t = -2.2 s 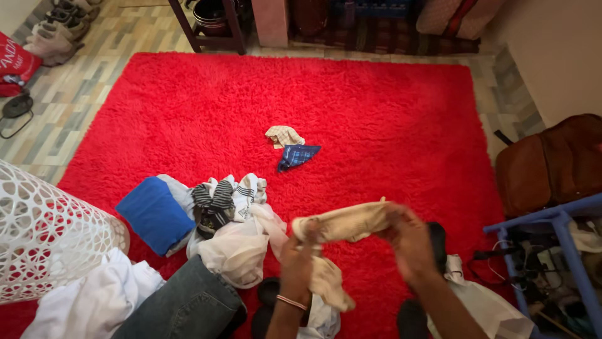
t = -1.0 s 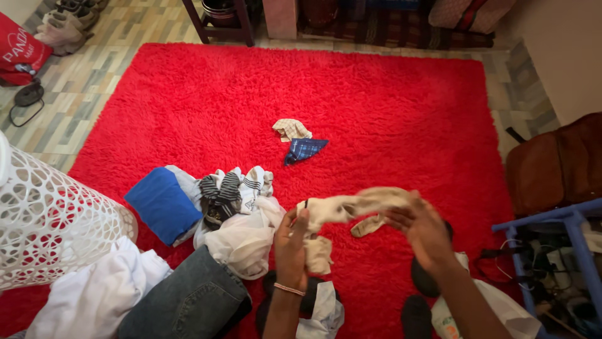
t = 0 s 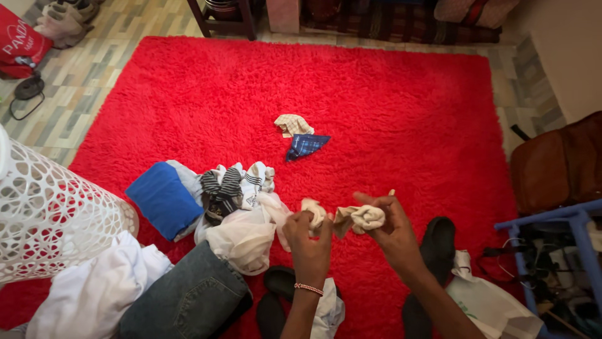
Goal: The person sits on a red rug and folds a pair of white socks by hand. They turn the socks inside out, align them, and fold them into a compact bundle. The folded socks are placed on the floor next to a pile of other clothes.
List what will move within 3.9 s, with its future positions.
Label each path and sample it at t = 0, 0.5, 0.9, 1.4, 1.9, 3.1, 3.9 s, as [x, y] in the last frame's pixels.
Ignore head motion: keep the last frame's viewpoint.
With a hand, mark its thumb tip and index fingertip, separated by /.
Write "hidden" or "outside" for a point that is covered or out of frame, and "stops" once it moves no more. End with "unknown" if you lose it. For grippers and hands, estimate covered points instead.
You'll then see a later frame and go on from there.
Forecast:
cream white sock: [313, 213] [347, 259] stops
cream white sock: [362, 218] [351, 217] [347, 222] [339, 223] [343, 230] [356, 241] [351, 239]
left hand: [331, 219]/[314, 215] [346, 222]/[343, 212] [334, 222]/[334, 217] [343, 230]/[336, 234] [347, 234]/[341, 236] [345, 245]/[344, 229] [347, 231]/[343, 217]
right hand: [365, 220]/[369, 207] [359, 225]/[357, 208] [356, 225]/[358, 219] [351, 231]/[356, 225] [348, 235]/[360, 225] [358, 238]/[366, 216] [348, 253]/[347, 223]

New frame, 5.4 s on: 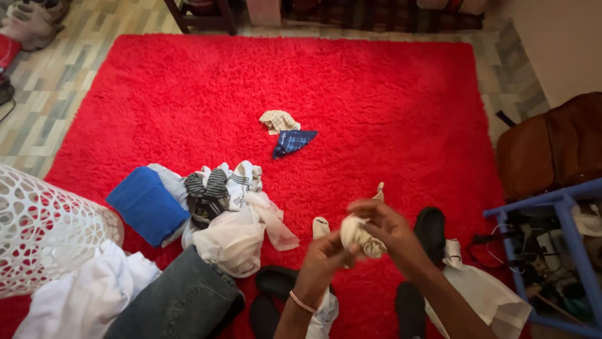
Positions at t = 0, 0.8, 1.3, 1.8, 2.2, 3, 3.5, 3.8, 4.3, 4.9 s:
cream white sock: [359, 236] [346, 201] [359, 204] [366, 207] [335, 214] [343, 221] [374, 239] [395, 227] [344, 220] [314, 307]
left hand: [356, 244]/[363, 237] [281, 212]/[281, 210] [275, 209]/[277, 209] [253, 206]/[257, 211] [306, 211]/[304, 206] [345, 236]/[335, 215] [369, 276]/[361, 264] [349, 287]/[344, 275] [348, 239]/[336, 211] [327, 270]/[329, 272]
right hand: [366, 225]/[356, 211] [420, 191]/[419, 190] [449, 189]/[451, 189] [465, 187]/[470, 187] [374, 220]/[372, 203] [346, 230]/[340, 223] [399, 189]/[389, 185] [430, 180]/[420, 178] [361, 220]/[354, 215] [355, 277]/[346, 259]

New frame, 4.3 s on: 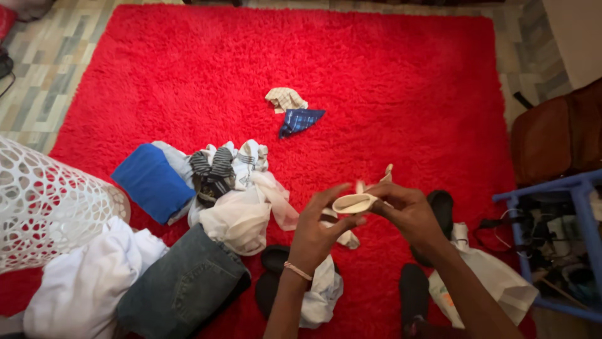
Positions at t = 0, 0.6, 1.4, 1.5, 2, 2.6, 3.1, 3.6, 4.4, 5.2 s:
cream white sock: [342, 234] [342, 234] [328, 218] [326, 218] [352, 176] [366, 204] [376, 211] [381, 204] [399, 212] [383, 198]
cream white sock: [355, 203] [320, 288] [335, 287] [337, 287] [361, 242] [345, 193] [347, 199] [353, 208] [341, 193] [355, 207]
left hand: [358, 223]/[347, 193] [334, 252]/[336, 254] [339, 267]/[338, 265] [333, 262]/[333, 262] [347, 217]/[351, 214] [354, 216]/[358, 193] [353, 214]/[352, 191] [360, 225]/[356, 195] [335, 203]/[342, 185] [348, 206]/[356, 193]
right hand: [372, 203]/[365, 199] [363, 260]/[354, 242] [331, 239]/[329, 235] [332, 236]/[332, 234] [384, 182]/[382, 177] [377, 218]/[373, 204] [372, 209]/[374, 204] [388, 194]/[380, 194] [399, 188]/[397, 187] [377, 213]/[384, 200]

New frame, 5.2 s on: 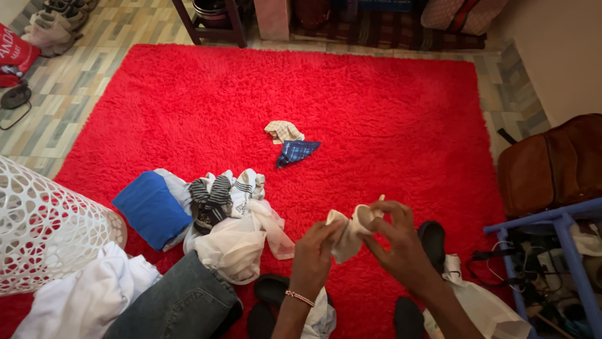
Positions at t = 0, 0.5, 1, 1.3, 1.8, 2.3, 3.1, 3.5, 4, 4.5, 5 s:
cream white sock: [361, 224] [365, 238] [359, 242] [361, 230] [350, 230] [351, 239] [345, 247] [345, 246] [344, 263] [350, 249] [346, 239]
cream white sock: [340, 234] [332, 228] [329, 229] [317, 221] [341, 224] [339, 230] [339, 244] [341, 245] [340, 261] [346, 247] [343, 237]
left hand: [333, 233]/[340, 220] [319, 231]/[328, 204] [323, 230]/[322, 221] [307, 224]/[301, 220] [344, 228]/[345, 217] [340, 230]/[349, 217] [335, 247]/[340, 237] [338, 247]/[334, 242] [325, 243]/[332, 249] [334, 250]/[341, 244] [331, 236]/[337, 232]
right hand: [360, 240]/[366, 227] [372, 243]/[364, 218] [363, 238]/[360, 228] [376, 220]/[384, 221] [348, 226]/[350, 224] [355, 220]/[348, 218] [349, 248]/[348, 237] [352, 243]/[346, 233] [360, 244]/[348, 237] [363, 243]/[353, 240] [360, 233]/[351, 229]

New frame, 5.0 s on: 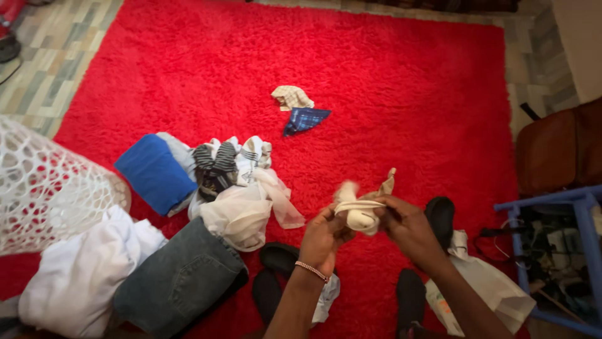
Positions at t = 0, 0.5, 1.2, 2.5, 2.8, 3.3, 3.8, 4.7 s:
cream white sock: [360, 213] [364, 216] [362, 228] [362, 212] [350, 211] [363, 225] [339, 210] [371, 216]
cream white sock: [357, 210] [364, 216] [361, 229] [362, 214] [350, 213] [364, 228] [342, 213] [369, 220]
left hand: [344, 209]/[351, 205] [344, 200]/[362, 203] [347, 205]/[352, 206] [349, 199]/[352, 204] [337, 193]/[338, 196] [370, 211]/[367, 201] [308, 183]/[319, 180] [366, 212]/[359, 205]
right hand: [376, 207]/[366, 203] [390, 205]/[375, 201] [381, 204]/[370, 207] [369, 226]/[370, 212] [363, 228]/[367, 213] [377, 203]/[368, 198] [362, 223]/[358, 215] [377, 215]/[370, 201]

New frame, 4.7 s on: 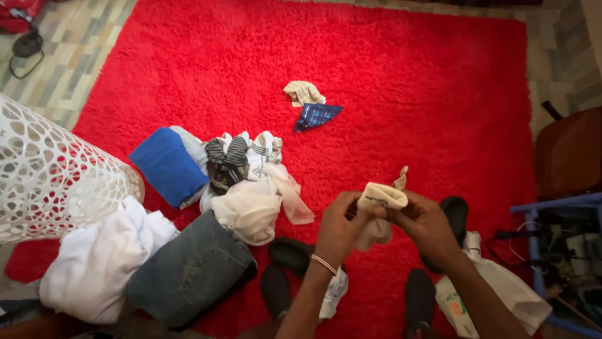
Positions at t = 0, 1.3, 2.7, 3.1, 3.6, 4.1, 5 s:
cream white sock: [378, 211] [353, 210] [218, 160] stops
cream white sock: [376, 215] [353, 212] [218, 160] stops
bunched white sock: [472, 244] [472, 244] [472, 244] [472, 244] [481, 227] [460, 206] [415, 219]
left hand: [375, 207]/[368, 200] [334, 208]/[340, 203] [364, 242]/[366, 225] [403, 257]/[410, 220] [395, 259]/[416, 225] [428, 238]/[428, 221] [389, 217]/[405, 198]
right hand: [386, 210]/[379, 196] [367, 213]/[363, 215] [374, 252]/[373, 230] [455, 272]/[454, 259] [474, 247]/[475, 231] [464, 206]/[475, 203] [435, 192]/[411, 198]

